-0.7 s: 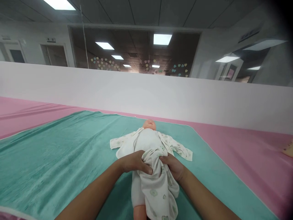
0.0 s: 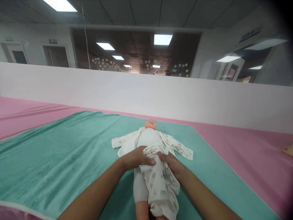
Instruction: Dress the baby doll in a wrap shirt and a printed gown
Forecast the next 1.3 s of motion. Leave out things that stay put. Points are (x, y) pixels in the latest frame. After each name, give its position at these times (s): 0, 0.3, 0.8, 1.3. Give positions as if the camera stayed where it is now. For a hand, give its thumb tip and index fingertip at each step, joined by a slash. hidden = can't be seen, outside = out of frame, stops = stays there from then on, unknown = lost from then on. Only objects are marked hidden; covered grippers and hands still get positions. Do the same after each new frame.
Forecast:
left hand: (156, 161)/(161, 154) (151, 145)/(157, 144) (154, 142)/(157, 147) (150, 144)/(151, 146)
right hand: (158, 154)/(149, 149) (152, 167)/(144, 151) (160, 151)/(151, 151) (156, 166)/(148, 159)

